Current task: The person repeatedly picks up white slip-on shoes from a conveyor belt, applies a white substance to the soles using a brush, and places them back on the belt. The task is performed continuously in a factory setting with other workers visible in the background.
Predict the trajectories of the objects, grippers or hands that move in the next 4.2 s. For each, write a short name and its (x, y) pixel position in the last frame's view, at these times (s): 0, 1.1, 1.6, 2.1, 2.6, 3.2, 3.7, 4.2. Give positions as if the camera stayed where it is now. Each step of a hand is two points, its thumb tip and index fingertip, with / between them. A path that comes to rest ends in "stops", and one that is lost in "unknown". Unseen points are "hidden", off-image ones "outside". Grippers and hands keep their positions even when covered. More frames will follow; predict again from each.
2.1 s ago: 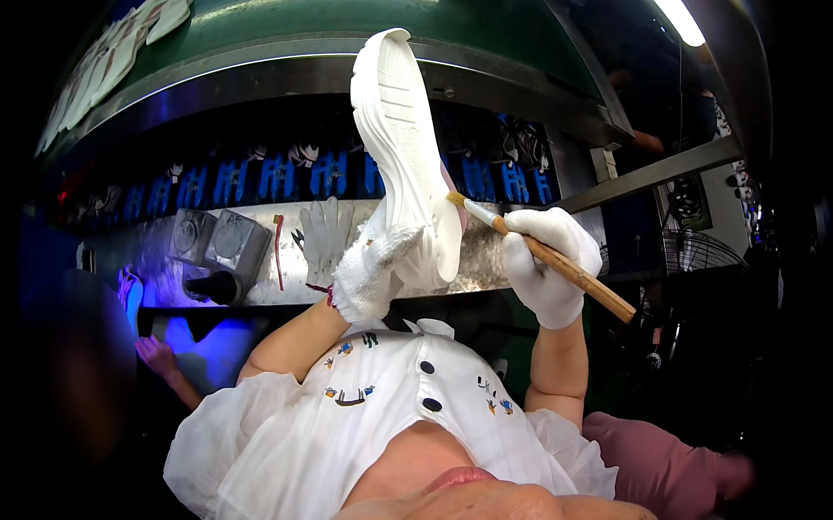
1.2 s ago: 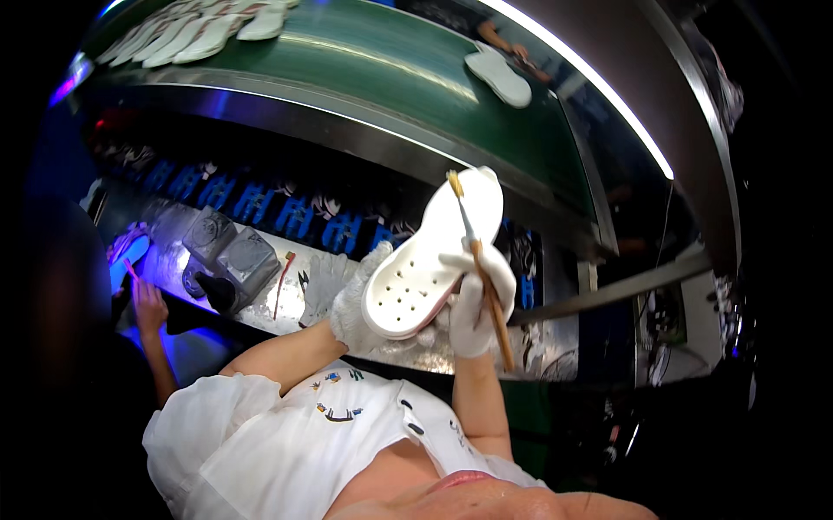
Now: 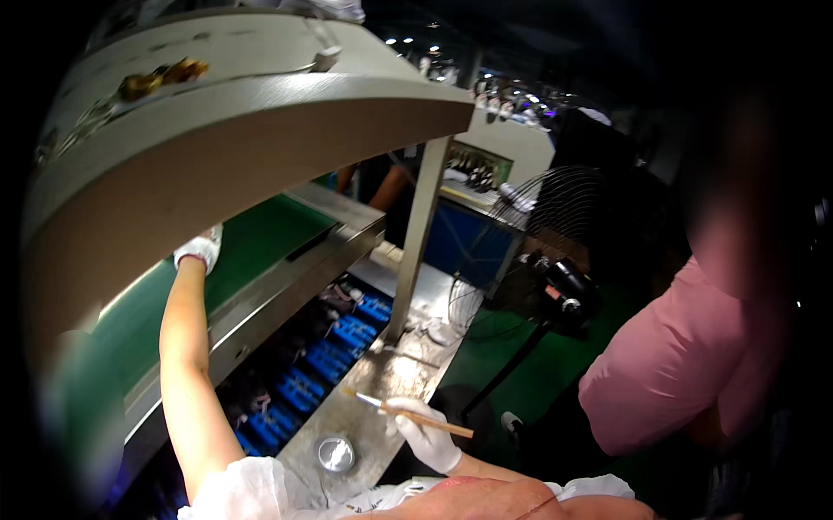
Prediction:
wooden-handled brush: (410, 415) (383, 404) (357, 430) (353, 436) (365, 453) (431, 380) (410, 382) (405, 398)
white shoe sole with pink trim: hidden (123, 380) (129, 367) (138, 352) (146, 339) (273, 435) (300, 425) (287, 428)
left hand: (216, 215)/(204, 200) (111, 399)/(109, 399) (141, 364)/(143, 372) (113, 317)/(137, 297) (110, 332)/(130, 304) (318, 442)/(278, 400) (363, 462)/(315, 413) (344, 453)/(302, 414)
right hand: (397, 417)/(389, 401) (375, 406)/(367, 402) (350, 438)/(346, 432) (348, 441)/(343, 435) (354, 454)/(348, 445) (431, 380)/(423, 368) (397, 388)/(391, 378) (379, 406)/(373, 398)

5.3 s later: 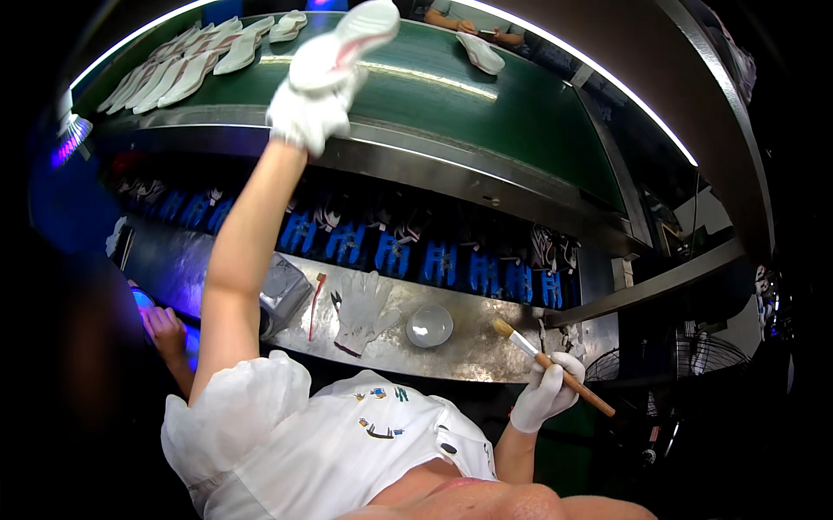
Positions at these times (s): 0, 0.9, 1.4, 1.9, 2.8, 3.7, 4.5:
wooden-handled brush: (552, 367) (520, 372) (526, 371) (529, 368) (519, 356) (525, 354) (557, 330)
white shoe sole with pink trim: (342, 47) hidden hidden hidden hidden (295, 32) (295, 32)
white shoe sole with pink trim: (480, 53) hidden hidden hidden (433, 75) (411, 92) (457, 254)
left hand: (314, 76)/(366, 74) (471, 87)/(472, 65) (490, 88)/(492, 70) (500, 89)/(500, 75) (446, 54)/(443, 52) (377, 112)/(386, 82) (464, 344)/(444, 259)
right hand: (555, 368)/(554, 358) (514, 362)/(515, 357) (523, 362)/(523, 359) (523, 358)/(525, 355) (512, 348)/(515, 343) (523, 350)/(522, 343) (548, 326)/(552, 314)

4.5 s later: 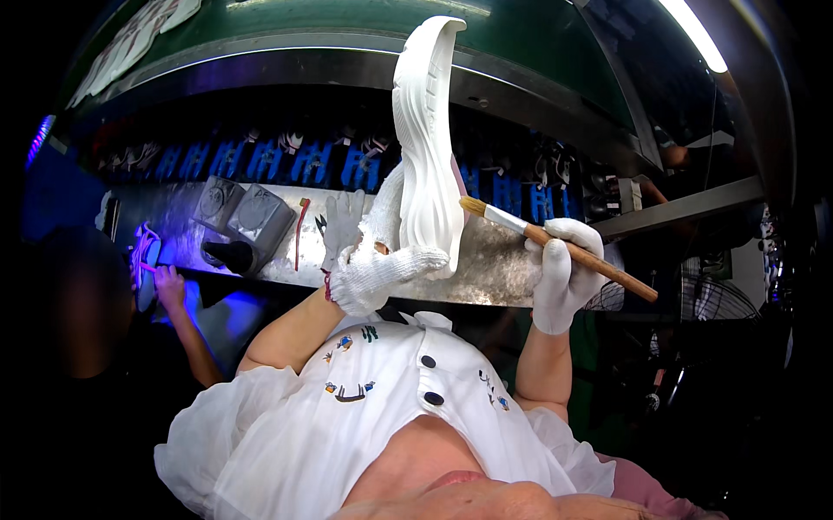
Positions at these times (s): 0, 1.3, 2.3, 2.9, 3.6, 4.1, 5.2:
wooden-handled brush: (557, 244) (552, 279) (527, 278) (512, 282) (484, 240) (493, 245) (564, 334)
white shoe sole with pink trim: (429, 149) (384, 148) outside outside stops
left hand: (442, 257)/(422, 163) (356, 209)/(401, 168) (223, 16)/(264, 8) outside outside outside (527, 252)/(531, 249)
right hand: (546, 239)/(551, 225) (523, 259)/(534, 248) (521, 274)/(523, 262) (506, 279)/(505, 272) (470, 232)/(475, 227) (482, 239)/(485, 235) (558, 338)/(566, 323)

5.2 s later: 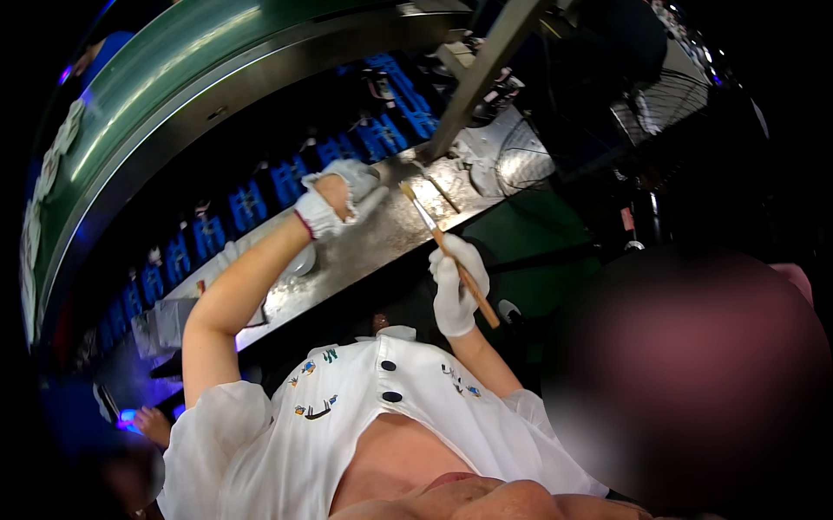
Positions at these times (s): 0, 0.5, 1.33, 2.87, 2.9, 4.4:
wooden-handled brush: (448, 252) (514, 323) (475, 302) (451, 201) (451, 202) (411, 261)
small white rag: (483, 175) (466, 174) (439, 154) (379, 190) (382, 193) (357, 194)
left hand: (374, 192)/(378, 185) (460, 194)/(459, 192) (428, 150)/(433, 153) (340, 164)/(361, 164) (338, 165)/(362, 165) (355, 180)/(383, 169)
right hand: (442, 261)/(442, 239) (507, 329)/(515, 313) (465, 297)/(473, 280) (423, 202)/(435, 185) (423, 203)/(435, 186) (402, 269)/(394, 253)

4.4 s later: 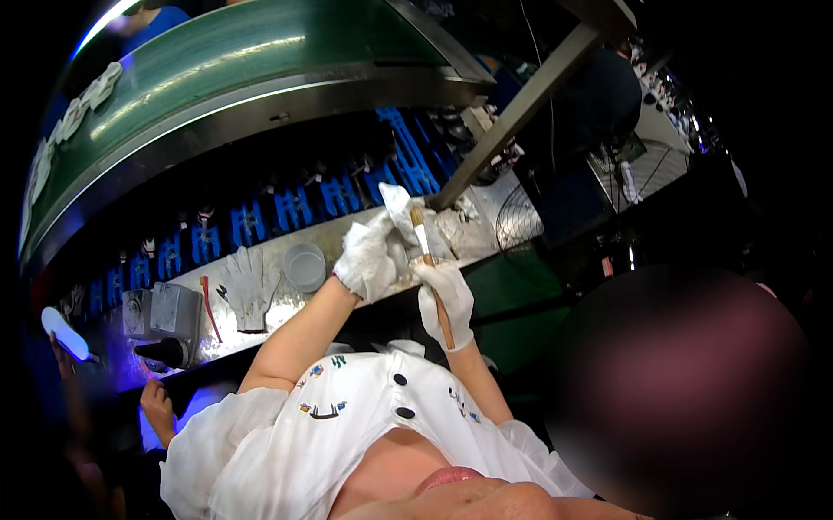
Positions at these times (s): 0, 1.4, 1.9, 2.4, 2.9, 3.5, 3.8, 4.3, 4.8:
wooden-handled brush: (432, 277) (421, 301) (434, 280) (430, 295) (426, 296) (421, 112) (420, 215) (432, 256) (438, 256)
small white rag: (401, 212) (365, 201) (400, 207) (422, 231) (410, 239) (403, 249) (400, 256) (397, 266) hidden
left hand: (391, 205)/(413, 202) (364, 195)/(378, 182) (377, 203)/(399, 192) (405, 218)/(410, 211) (390, 228)/(398, 221) (397, 229)/(409, 224) (378, 231)/(386, 224) (367, 262)/(381, 261) (368, 207)/(372, 189)
right hand: (422, 285)/(420, 267) (427, 316)/(414, 310) (430, 289)/(422, 277) (420, 291)/(415, 281) (415, 292)/(411, 283) (397, 156)/(399, 136) (390, 235)/(399, 215) (421, 266)/(419, 262) (427, 270)/(425, 257)

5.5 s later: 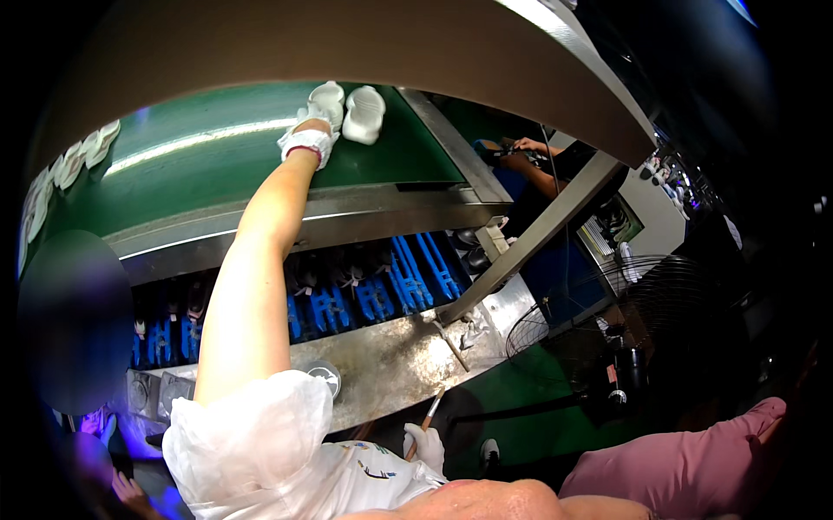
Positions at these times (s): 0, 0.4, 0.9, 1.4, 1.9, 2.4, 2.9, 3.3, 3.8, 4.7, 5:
wooden-handled brush: (424, 424) (404, 420) (409, 420) (398, 421) (373, 384) (346, 377) (354, 383) (359, 388) (412, 350) (392, 309) (396, 303)
white shoe sole with pink trim: (325, 107) (278, 128) (188, 215) (201, 174) (192, 186) (182, 200) (171, 215) (203, 294) (273, 341) (315, 365) (316, 371)
left hand: (327, 133)/(323, 114) (263, 151)/(263, 141) (185, 222)/(191, 214) (222, 184)/(208, 169) (181, 230)/(190, 212) (183, 218)/(178, 188) (146, 233)/(175, 199) (181, 327)/(231, 275) (294, 393)/(290, 341) (336, 430)/(319, 368) (329, 430)/(324, 372)
right hand: (405, 442)/(406, 425) (391, 429)/(391, 415) (396, 416)/(395, 401) (387, 416)/(389, 405) (359, 384)/(361, 377) (338, 379)/(343, 374) (342, 382)/(345, 377) (345, 389)/(352, 380) (421, 343)/(414, 334) (378, 296)/(379, 291) (388, 287)/(386, 282)

